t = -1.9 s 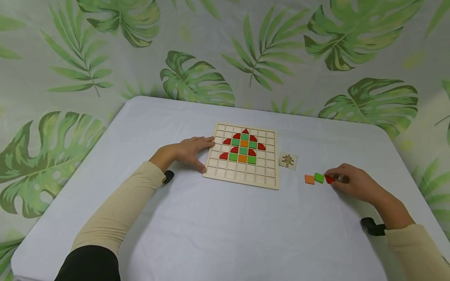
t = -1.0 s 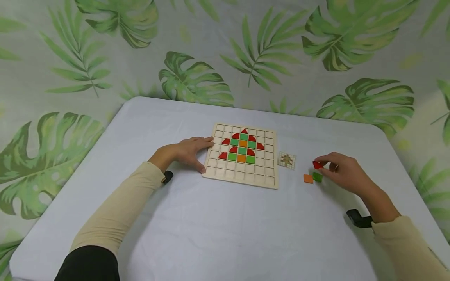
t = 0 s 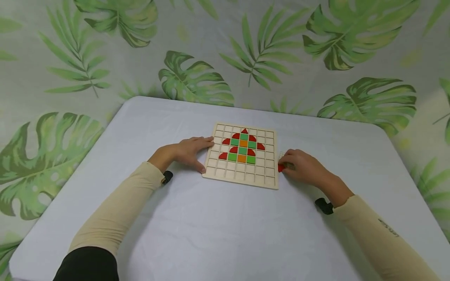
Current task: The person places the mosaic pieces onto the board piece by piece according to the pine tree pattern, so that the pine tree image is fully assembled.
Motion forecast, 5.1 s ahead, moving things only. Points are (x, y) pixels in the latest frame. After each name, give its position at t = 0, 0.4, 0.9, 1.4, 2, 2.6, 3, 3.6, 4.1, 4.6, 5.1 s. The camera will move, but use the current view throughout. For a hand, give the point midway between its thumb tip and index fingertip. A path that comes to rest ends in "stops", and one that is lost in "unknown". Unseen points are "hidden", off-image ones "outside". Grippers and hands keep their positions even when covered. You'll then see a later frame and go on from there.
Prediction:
red quarter-circle mosaic piece: (281, 168) (283, 169) (283, 171) (285, 174) (270, 162) (264, 164) (262, 162) stops
right hand: (283, 168) (286, 169) (285, 171) (285, 174) (270, 162) (267, 163) (264, 162) (266, 160) (304, 162) (319, 176) (319, 178)

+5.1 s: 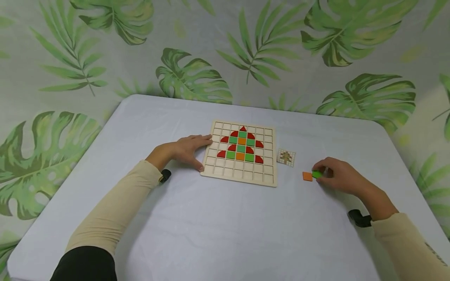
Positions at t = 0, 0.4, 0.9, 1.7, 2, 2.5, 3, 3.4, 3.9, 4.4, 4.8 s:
green square mosaic piece: (317, 174) (318, 174) (308, 171) (252, 170) (244, 169) (240, 166) stops
orange square mosaic piece: (307, 176) (307, 176) (307, 176) (307, 176) (307, 176) (307, 176) (307, 176) (307, 176) (307, 176) (307, 176) (290, 168)
right hand: (317, 176) (318, 175) (310, 172) (256, 172) (246, 171) (244, 168) (242, 166) (252, 163) (305, 174) (306, 176) (291, 170)

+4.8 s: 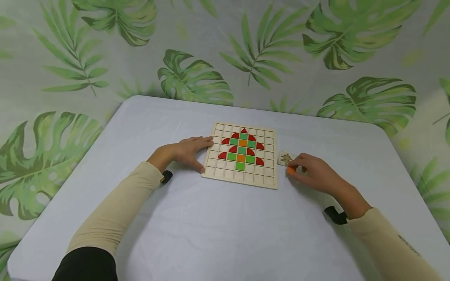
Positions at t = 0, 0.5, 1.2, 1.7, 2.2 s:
orange square mosaic piece: (291, 170) (269, 172) (243, 177) (239, 176) (240, 175)
right hand: (292, 172) (268, 174) (244, 179) (240, 177) (287, 160)

